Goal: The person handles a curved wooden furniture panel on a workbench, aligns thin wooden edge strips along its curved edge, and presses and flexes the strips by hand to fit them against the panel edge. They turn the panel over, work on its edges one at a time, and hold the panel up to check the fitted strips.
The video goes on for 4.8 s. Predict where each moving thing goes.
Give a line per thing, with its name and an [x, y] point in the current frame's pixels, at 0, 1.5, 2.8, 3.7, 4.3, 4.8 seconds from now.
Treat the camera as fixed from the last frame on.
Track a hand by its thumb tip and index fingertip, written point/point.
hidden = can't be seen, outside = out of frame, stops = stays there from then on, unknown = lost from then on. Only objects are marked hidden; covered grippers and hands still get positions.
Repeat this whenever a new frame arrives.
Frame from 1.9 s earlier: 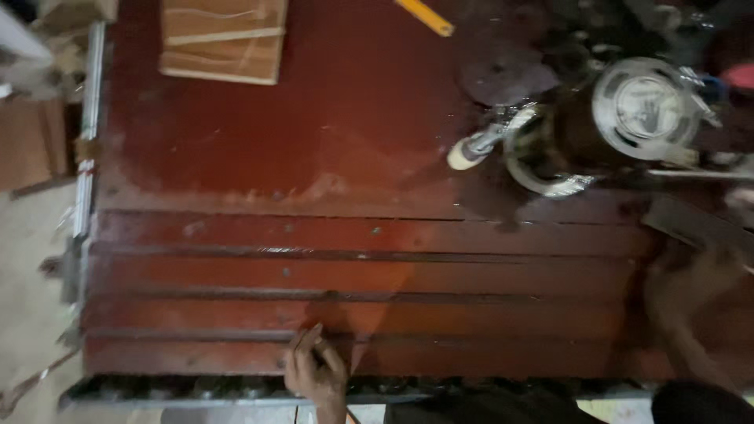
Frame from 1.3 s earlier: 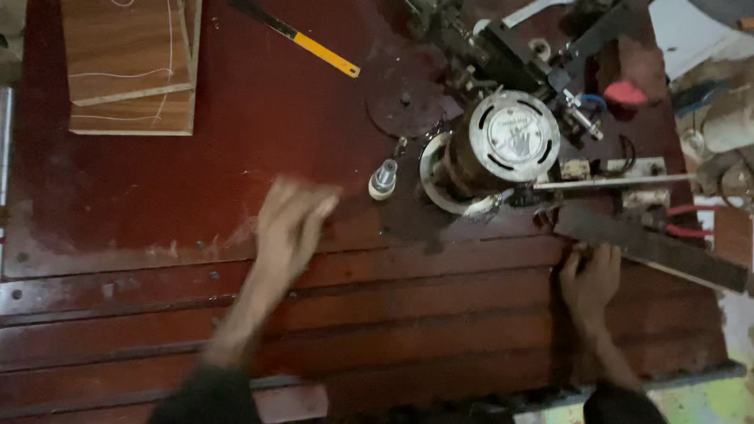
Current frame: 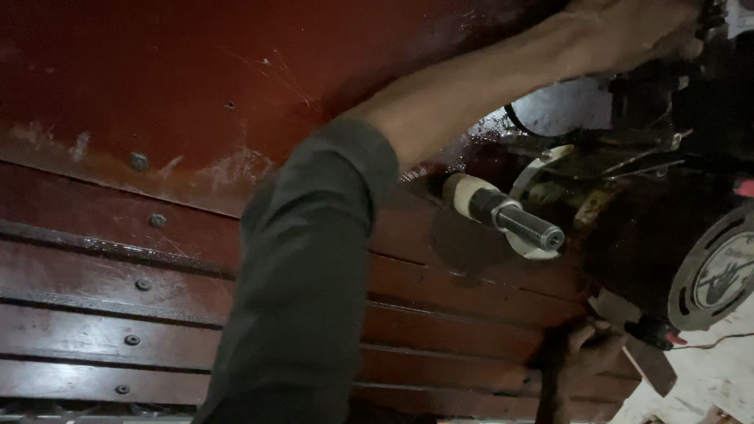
wooden panel with chalk circle and lines: hidden outside [147, 145] [397, 268] [324, 227] [448, 302]
left hand: [707, 46]/[674, 51] outside outside [280, 220]/[285, 197] [197, 178]/[193, 181] [385, 249]/[386, 244]
right hand: [606, 336]/[605, 336] [578, 281]/[580, 288] [200, 312]/[215, 250] [413, 327]/[431, 291] [354, 315]/[375, 265] [450, 360]/[479, 329]

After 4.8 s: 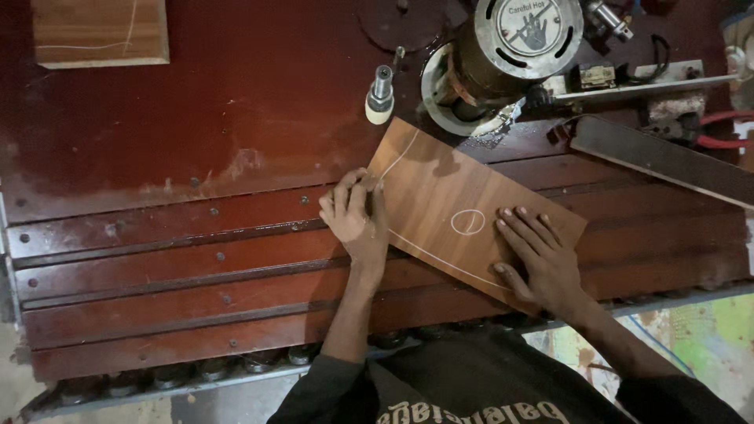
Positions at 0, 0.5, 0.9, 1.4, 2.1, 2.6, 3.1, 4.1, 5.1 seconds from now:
wooden panel with chalk circle and lines: [469, 218] [443, 198] [402, 184] [559, 242] [551, 245] [436, 195] [334, 176] [311, 214] [264, 197]
thin wood-grain edge strip: hidden hidden hidden hidden [413, 115] [362, 121] [317, 119] hidden [254, 136]
left hand: [378, 187]/[374, 181] [343, 181]/[337, 181] [302, 173]/[297, 176] [454, 195]/[451, 188] [404, 129]/[403, 112] [297, 157]/[289, 146] [214, 179]/[218, 179] [358, 341]/[336, 330] [240, 265]/[148, 241]
right hand: [497, 264]/[502, 221] [478, 230]/[473, 190] [450, 219]/[439, 177] [545, 310]/[567, 247] [543, 310]/[567, 249] [434, 261]/[449, 197] [342, 247]/[352, 179] [379, 215]/[335, 200] [308, 200]/[291, 191]

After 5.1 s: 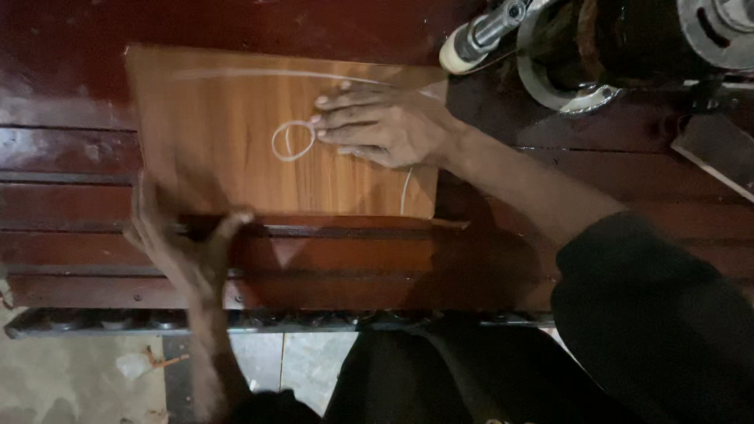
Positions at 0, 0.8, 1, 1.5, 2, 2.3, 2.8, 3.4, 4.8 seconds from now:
wooden panel with chalk circle and lines: [292, 139] [342, 193] [342, 164] [411, 271] [453, 267] [399, 259] [132, 219] [72, 202] [119, 193]
thin wood-grain edge strip: [289, 57] [398, 70] [399, 48] [414, 199] [441, 202] [349, 211] [35, 183] outside [33, 122]
left hand: [256, 211]/[152, 173] [308, 310]/[278, 311] [267, 236]/[220, 240] [410, 309]/[402, 302] [430, 272]/[442, 258] [412, 286]/[418, 278] [300, 315]/[301, 309] [236, 300]/[234, 298] [43, 217]/[16, 208]
right hand: [344, 151]/[327, 137] [363, 252]/[353, 232] [404, 268]/[410, 224] [503, 302]/[501, 265] [557, 305]/[569, 273] [515, 287]/[534, 250] [236, 211]/[207, 177] [168, 206]/[134, 158] [103, 202]/[84, 150]

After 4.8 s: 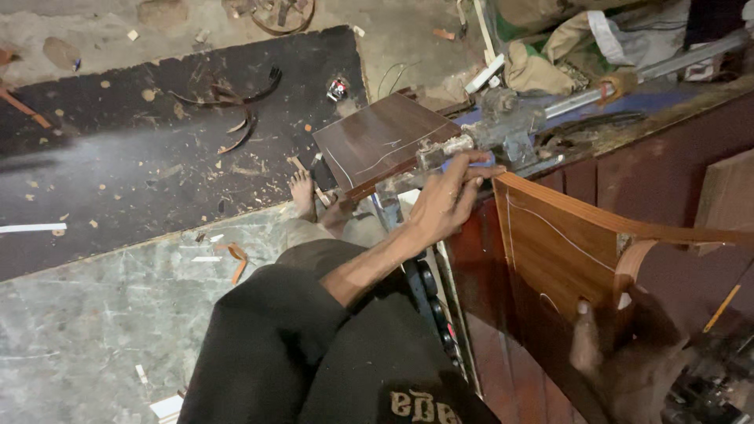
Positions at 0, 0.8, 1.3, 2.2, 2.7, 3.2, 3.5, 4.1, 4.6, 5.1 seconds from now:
wooden panel with chalk circle and lines: [560, 283] [549, 283] [553, 285] [551, 297] [545, 296] [541, 287] [537, 263] [540, 265] [537, 281] [536, 279]
thin wood-grain edge strip: [595, 216] [586, 196] [602, 200] [621, 203] [588, 189] [582, 215] [553, 207] [554, 218] [550, 242] [553, 238]
small blue cutter blade: [481, 161] [462, 142] hidden hidden hidden hidden hidden hidden hidden hidden
left hand: [476, 177]/[484, 157] [458, 144]/[459, 131] [487, 186]/[518, 166] [546, 218]/[596, 196] [548, 217]/[586, 191] [587, 187]/[561, 171] [583, 144]/[551, 130] [567, 129]/[546, 78] [569, 135]/[538, 107] [587, 133]/[552, 93]
right hand: [582, 306]/[618, 294] [573, 293]/[621, 261] [577, 291]/[613, 248] [554, 275]/[596, 214] [547, 259]/[604, 196] [541, 262]/[653, 215] [539, 285]/[593, 258] [542, 311]/[567, 283] [547, 338]/[567, 304] [542, 344]/[559, 305]

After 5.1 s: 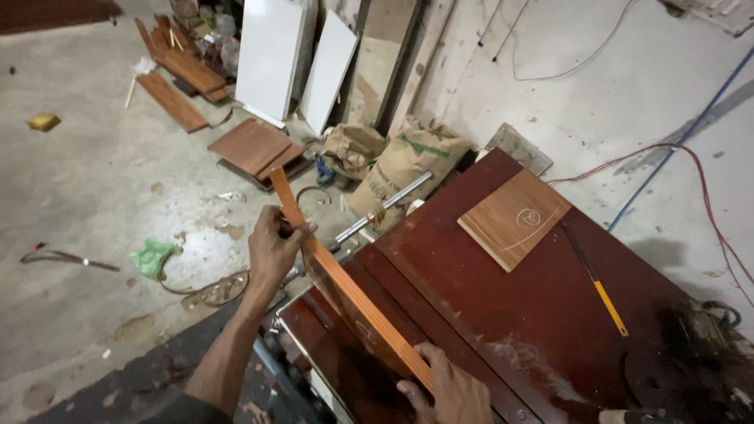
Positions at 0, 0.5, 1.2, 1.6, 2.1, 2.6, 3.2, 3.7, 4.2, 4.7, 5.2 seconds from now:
wooden panel with chalk circle and lines: [363, 320] [354, 318] [362, 320] [368, 313] [370, 316] [414, 302] [393, 299] [408, 334] [406, 340] [399, 327] [390, 313]
thin wood-grain edge strip: [348, 285] [350, 295] [351, 285] [368, 295] [371, 294] [415, 268] [382, 261] [404, 313] [401, 326] [307, 272] [395, 305]
left hand: [311, 224]/[288, 219] [306, 227]/[291, 219] [317, 225]/[303, 222] [316, 218]/[298, 215] [316, 282]/[297, 260] [328, 339]/[320, 315] [240, 265]/[300, 222] [370, 283]/[393, 262] [375, 288]/[403, 280] [399, 310]/[424, 285] [380, 279]/[430, 267]
right hand: [407, 375]/[422, 347] [405, 375]/[416, 352] [414, 370]/[422, 352] [411, 358]/[421, 336] [423, 361]/[441, 340] [475, 337]/[517, 315] [421, 291]/[432, 245] [432, 348]/[450, 306] [428, 355]/[451, 317] [416, 359]/[440, 327] [391, 345]/[412, 312]

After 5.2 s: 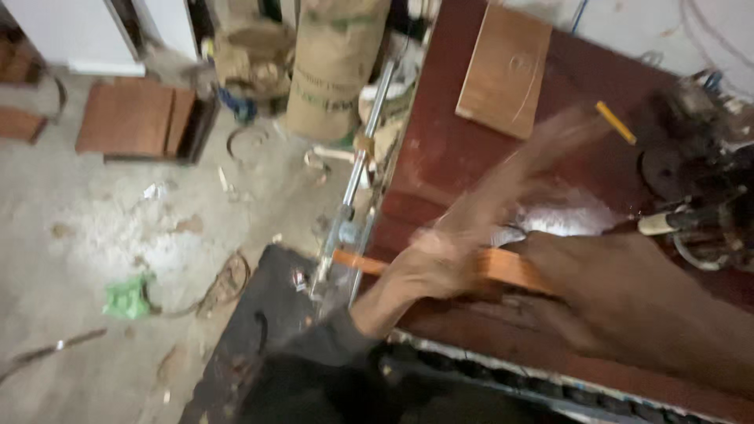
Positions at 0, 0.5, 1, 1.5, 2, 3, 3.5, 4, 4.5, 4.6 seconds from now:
wooden panel with chalk circle and lines: [501, 277] [588, 332] [473, 238] [490, 273] [493, 282] [457, 305] [495, 281] [538, 318] [533, 297] [531, 297]
thin wood-grain edge strip: [501, 266] [602, 319] [463, 214] [498, 248] [517, 265] [491, 295] [518, 233] [559, 275] [522, 272] [521, 267]
left hand: [452, 238]/[483, 192] [585, 242]/[629, 155] [704, 320]/[735, 249] [661, 221]/[635, 80] [593, 335]/[584, 213] [541, 328]/[524, 288] [623, 355]/[571, 269] [336, 257]/[377, 217] [461, 256]/[518, 177] [457, 254]/[515, 175]
right hand: [528, 311]/[523, 265] [607, 360]/[665, 270] [508, 270]/[539, 237] [518, 277]/[552, 246] [588, 293]/[571, 224] [525, 295]/[477, 244] [557, 293]/[550, 242] [537, 320]/[555, 248] [516, 314]/[536, 274] [517, 313]/[537, 272]

